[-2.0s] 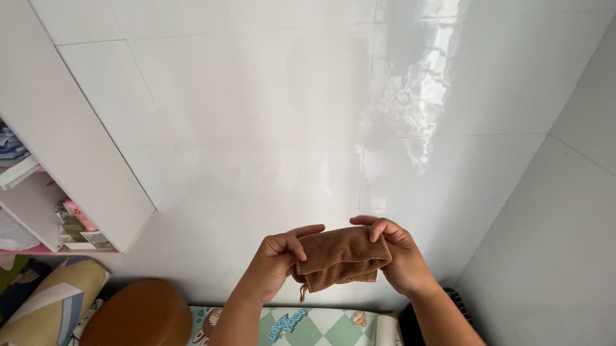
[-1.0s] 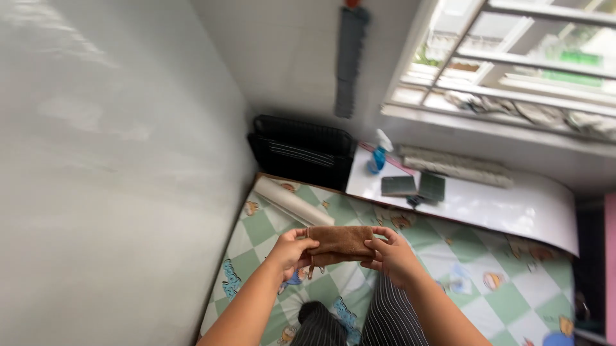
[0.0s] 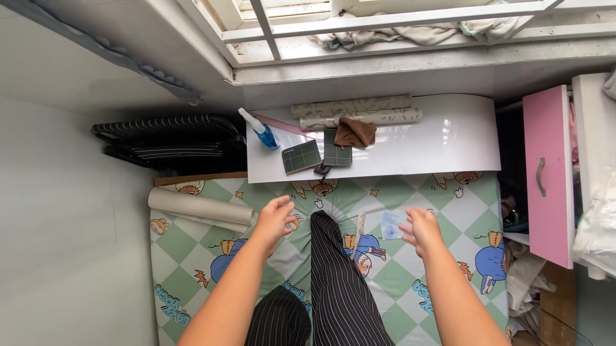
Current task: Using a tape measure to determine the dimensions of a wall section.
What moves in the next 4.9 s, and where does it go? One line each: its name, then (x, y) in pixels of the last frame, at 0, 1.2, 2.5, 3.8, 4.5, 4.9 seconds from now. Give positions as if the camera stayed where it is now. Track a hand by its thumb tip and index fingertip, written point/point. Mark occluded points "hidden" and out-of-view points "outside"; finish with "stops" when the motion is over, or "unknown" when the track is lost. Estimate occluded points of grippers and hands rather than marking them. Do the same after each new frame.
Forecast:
yellow and black scissors: hidden (326, 260) (352, 200) (329, 193) stops
metal utility knife: hidden (331, 258) (354, 199) (340, 188) stops
white paper strip: (359, 234) (359, 234) (359, 234) (320, 284) (358, 276) (351, 221)
left hand: (291, 203)/(287, 198) (280, 247)/(280, 241) (289, 228)/(289, 222) (286, 235)/(288, 229) (288, 234)/(290, 229) (292, 224)/(293, 218)
right hand: (409, 208)/(418, 208) (329, 270)/(348, 266) (346, 204)/(363, 195) (322, 284)/(322, 282) (389, 265)/(405, 270) (365, 208)/(383, 202)

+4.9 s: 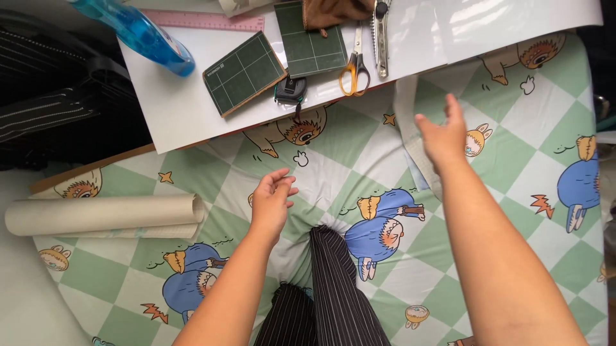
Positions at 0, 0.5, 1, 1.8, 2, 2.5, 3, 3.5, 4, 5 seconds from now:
left hand: (287, 184)/(287, 171) (274, 172)/(274, 159) (247, 198)/(246, 186) outside unknown
right hand: (417, 117)/(451, 96) (316, 128)/(328, 113) (310, 110)/(320, 78) outside unknown

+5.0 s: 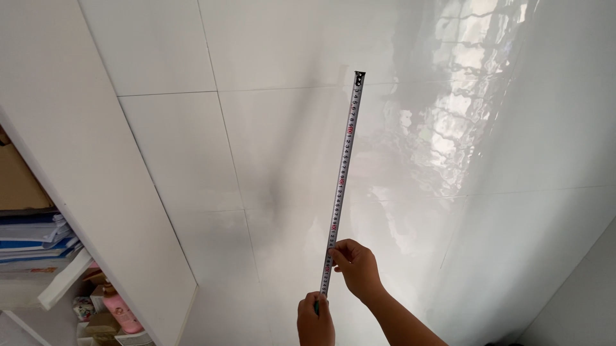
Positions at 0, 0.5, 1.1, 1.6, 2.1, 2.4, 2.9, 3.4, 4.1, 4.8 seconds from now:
green and black tape measure: (318, 308) (331, 304) (330, 277) (335, 272) (338, 274) (337, 273) (338, 284) (339, 295) (338, 289) (343, 288)
left hand: (321, 297)/(326, 301) (341, 313)/(331, 282) (336, 285)/(333, 267) (341, 282)/(331, 255) (344, 284)/(338, 264) (335, 280)/(337, 263) (340, 290)/(337, 270) (346, 309)/(338, 288) (343, 299)/(339, 281) (349, 301)/(339, 270)
right hand: (332, 253)/(330, 256) (338, 244)/(335, 246) (334, 214)/(334, 213) (332, 225)/(331, 227) (338, 191)/(337, 194) (335, 228)/(335, 229) (336, 218)/(335, 224) (339, 224)/(338, 229) (336, 231)/(337, 236) (339, 254)/(338, 256)

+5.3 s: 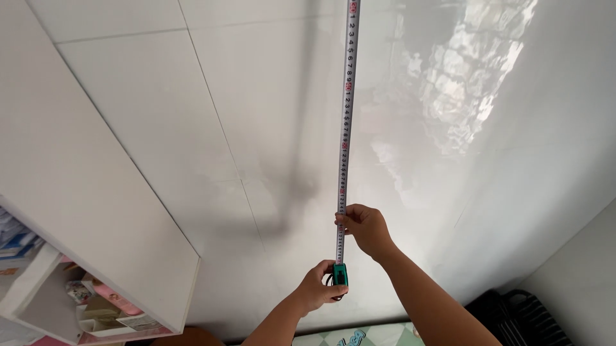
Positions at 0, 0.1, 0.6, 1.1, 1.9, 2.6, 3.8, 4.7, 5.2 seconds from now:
green and black tape measure: (340, 276) (340, 279) (336, 285) (337, 272) (339, 261) (342, 271) (343, 300) (342, 294) (343, 292)
left hand: (344, 291)/(339, 267) (344, 295)/(338, 271) (342, 293)/(336, 270) (342, 270)/(338, 256) (343, 263)/(333, 245) (346, 270)/(338, 258) (344, 297)/(338, 286) (335, 277)/(345, 281) (335, 278)/(344, 282)
right hand: (338, 218)/(337, 220) (337, 221)/(336, 223) (330, 221)/(330, 223) (331, 213)/(332, 216) (338, 221)/(339, 222) (341, 217)/(342, 217) (338, 220)/(339, 222) (339, 224)/(340, 223) (338, 251)/(339, 246)

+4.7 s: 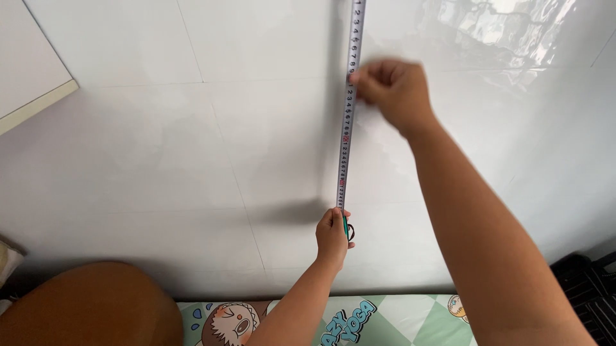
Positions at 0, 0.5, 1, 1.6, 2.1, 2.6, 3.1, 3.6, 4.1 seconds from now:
green and black tape measure: (345, 227) (347, 228) (345, 230) (341, 261) (342, 273) (337, 283) stops
left hand: (335, 208)/(351, 217) (336, 210)/(350, 218) (348, 224)/(346, 214) (343, 259)/(338, 252) (345, 274)/(338, 266) (338, 286)/(331, 279) (339, 294)/(331, 281) stops
right hand: (351, 78)/(354, 79) (345, 154)/(347, 148) (347, 149)/(349, 149) (350, 152)/(353, 153) (349, 152)/(352, 153) (347, 156)/(351, 157) (348, 153)/(351, 154) stops

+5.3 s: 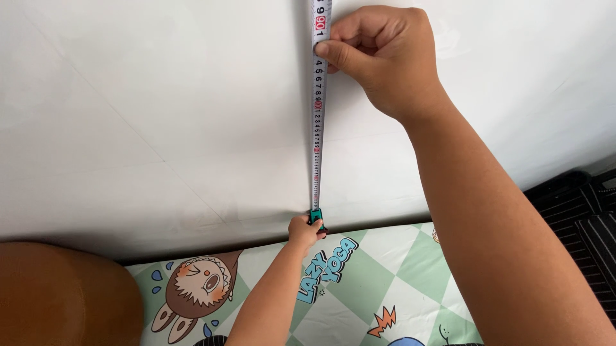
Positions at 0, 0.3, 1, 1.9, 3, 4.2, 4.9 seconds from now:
green and black tape measure: (316, 218) (316, 219) (317, 220) (323, 226) (318, 225) outside hidden
left hand: (320, 222)/(320, 223) (319, 222)/(319, 222) (321, 219)/(318, 219) (332, 233)/(320, 219) outside outside unknown
right hand: (317, 46)/(326, 48) (318, 46)/(325, 48) (315, 49)/(322, 52) (310, 21)/(313, 23) (302, 35)/(301, 36) unknown

